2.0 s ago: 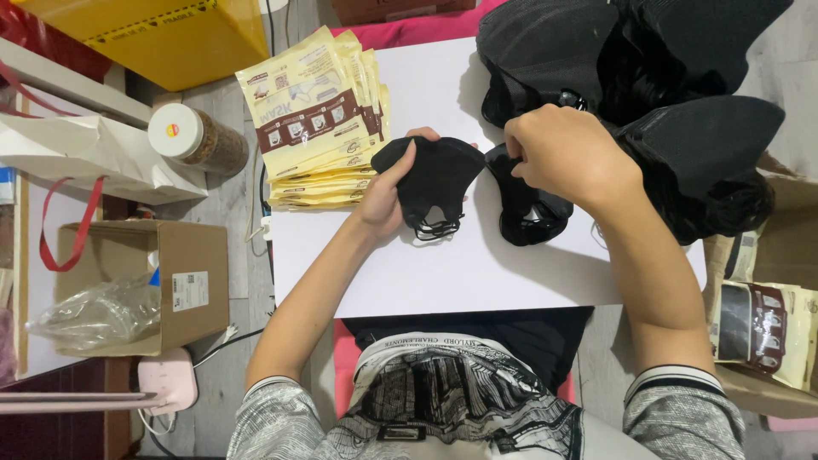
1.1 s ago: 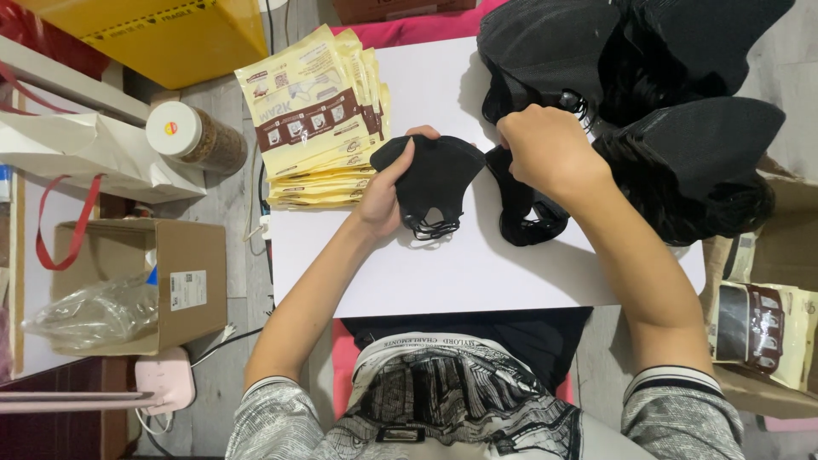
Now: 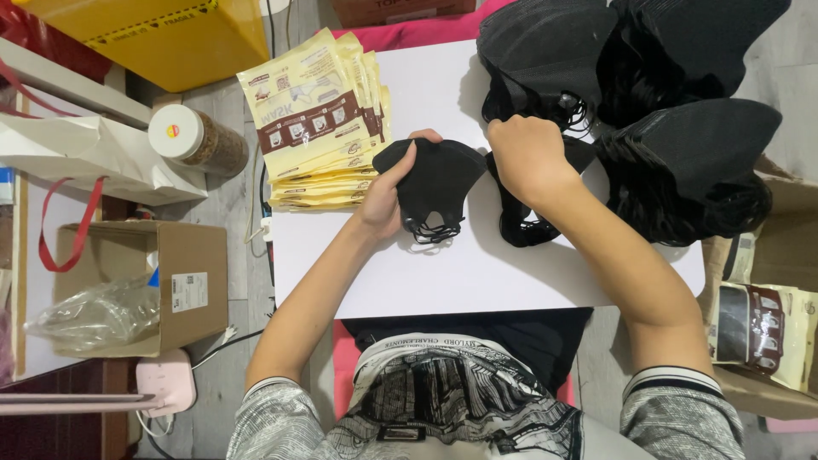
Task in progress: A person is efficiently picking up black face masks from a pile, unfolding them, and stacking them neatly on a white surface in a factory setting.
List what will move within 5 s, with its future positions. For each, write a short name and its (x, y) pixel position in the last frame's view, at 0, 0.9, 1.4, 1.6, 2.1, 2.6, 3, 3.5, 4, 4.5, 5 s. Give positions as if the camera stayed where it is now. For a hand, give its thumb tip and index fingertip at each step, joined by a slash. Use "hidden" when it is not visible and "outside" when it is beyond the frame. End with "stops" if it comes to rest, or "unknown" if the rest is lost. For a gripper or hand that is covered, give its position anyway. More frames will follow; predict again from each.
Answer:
right hand: (521, 151)/(507, 144) (525, 147)/(518, 156) (526, 145)/(517, 154) (526, 146)/(516, 156) (525, 141)/(516, 156) (524, 142)/(517, 157) (526, 144)/(521, 159) (529, 142)/(523, 156) (531, 145)/(523, 150) (531, 149)/(525, 161) (536, 143)/(535, 153)

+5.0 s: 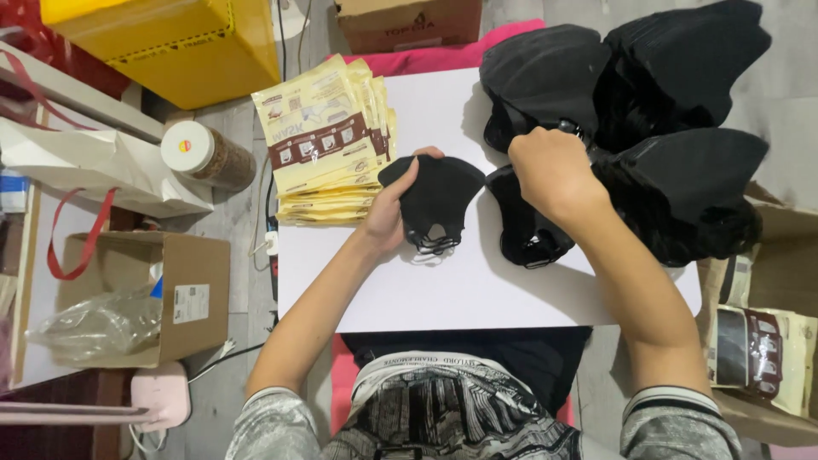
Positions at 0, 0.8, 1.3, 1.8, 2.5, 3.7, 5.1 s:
black face mask: (525, 213) (534, 213) (543, 217) (541, 221) (531, 230) (469, 221) (441, 216)
left hand: (418, 160)/(440, 156) (417, 159)/(438, 154) (416, 160)/(436, 157) (414, 157)/(437, 156) (415, 159)/(443, 160) (409, 158)/(442, 161) (397, 157)/(447, 163)
right hand: (536, 165)/(535, 175) (549, 199)/(540, 195) (540, 195)/(538, 202) (523, 180)/(520, 180) (498, 190)/(502, 183) (450, 225)/(457, 226) (450, 198)/(458, 187)

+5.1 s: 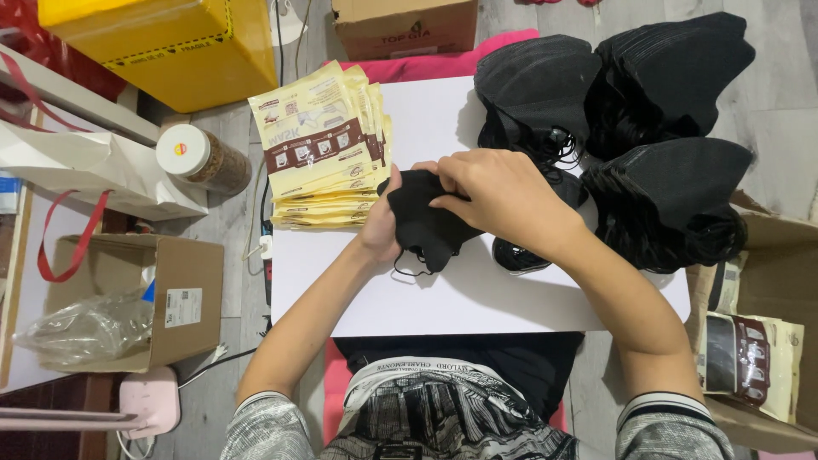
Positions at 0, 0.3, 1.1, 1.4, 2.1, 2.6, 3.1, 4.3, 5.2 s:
left hand: (392, 162)/(441, 168) (373, 161)/(446, 166) (426, 176)/(446, 164) (423, 177)/(442, 167) (429, 183)/(449, 174) (426, 180)/(451, 165) (422, 177)/(448, 171) (419, 174)/(444, 170) (416, 173)/(442, 173)
right hand: (444, 202)/(452, 191) (445, 200)/(459, 191) (446, 199)/(464, 193) (448, 198)/(467, 192) (439, 190)/(466, 181) (442, 190)/(470, 180) (448, 191)/(475, 181) (462, 200)/(482, 176) (461, 196)/(494, 195)

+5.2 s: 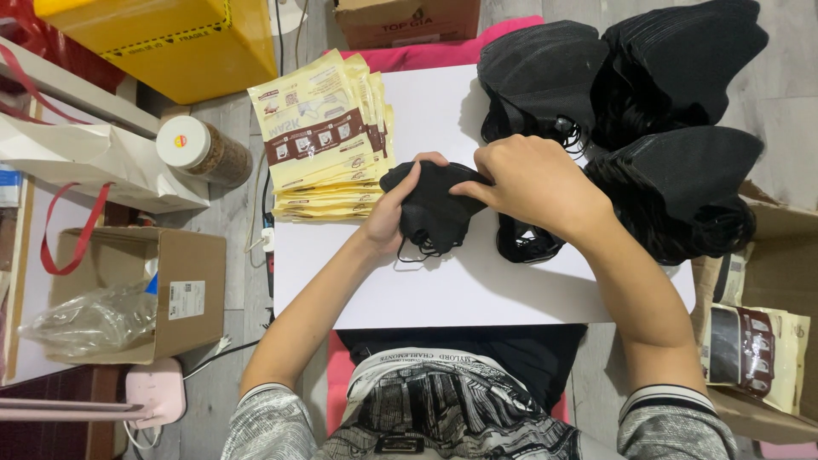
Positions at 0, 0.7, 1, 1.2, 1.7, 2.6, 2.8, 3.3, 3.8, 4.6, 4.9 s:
left hand: (418, 164)/(444, 164) (403, 153)/(438, 158) (421, 169)/(441, 164) (421, 167)/(441, 162) (422, 165)/(448, 146) (425, 171)/(446, 161) (431, 177)/(447, 162) (428, 174)/(447, 161) (426, 174)/(447, 160) (430, 179)/(447, 164) (428, 172)/(447, 160)

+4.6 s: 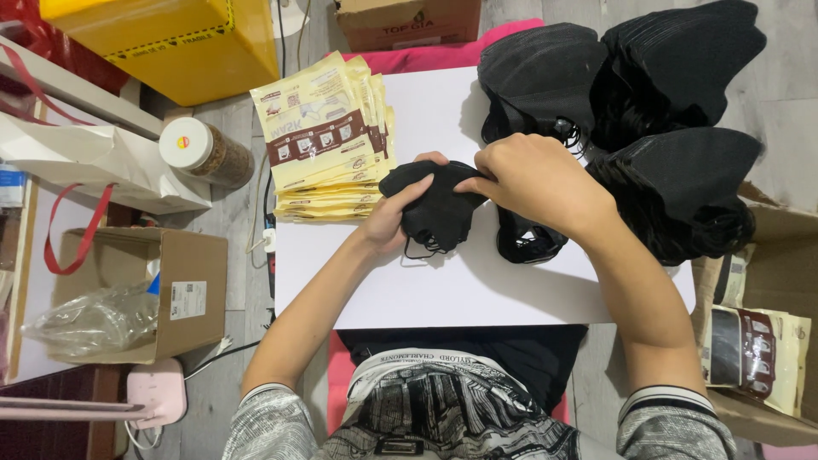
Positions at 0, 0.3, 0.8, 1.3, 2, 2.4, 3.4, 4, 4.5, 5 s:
black face mask: (529, 220) (529, 220) (529, 220) (529, 220) (523, 212) (521, 211) (521, 210) (526, 205) (542, 204) (545, 196)
left hand: (430, 180)/(447, 165) (428, 173)/(447, 162) (427, 175)/(447, 159) (427, 176)/(446, 161) (414, 163)/(436, 149) stops
right hand: (472, 184)/(501, 187) (469, 184)/(501, 189) (466, 182)/(502, 188) (471, 171)/(505, 187) (516, 181)/(513, 172) (517, 176)/(514, 179) (509, 174)/(511, 172) (507, 182)/(512, 176) (525, 161)/(530, 163) (518, 133)/(520, 139)

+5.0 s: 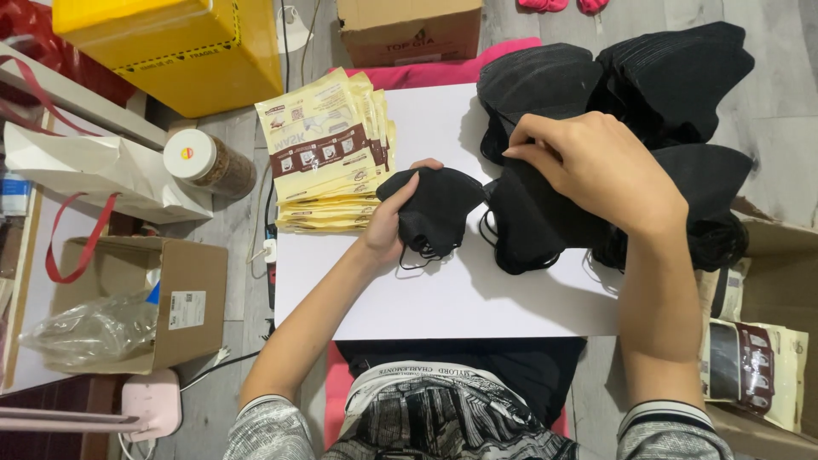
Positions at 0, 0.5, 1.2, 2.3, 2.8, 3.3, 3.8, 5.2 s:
stack of black face masks: (432, 212) (431, 213) (420, 226) (423, 229) (426, 229) (426, 229) (424, 227) (423, 217)
black face mask: (543, 211) (543, 206) (452, 234) (448, 219) (451, 218) (451, 218) (449, 212) (428, 209)
left hand: (419, 174)/(439, 168) (418, 174)/(438, 168) (401, 172)/(450, 178) (442, 201)/(452, 188) (444, 201)/(452, 192) (446, 197)/(451, 192) (431, 196)/(447, 184) (407, 172)/(430, 170)
right hand: (517, 149)/(519, 155) (501, 146)/(556, 162) (417, 179)/(461, 201) (450, 206)/(487, 202) (477, 207)/(495, 208) (478, 205)/(497, 208) (476, 197)/(481, 191) (456, 199)/(483, 182)

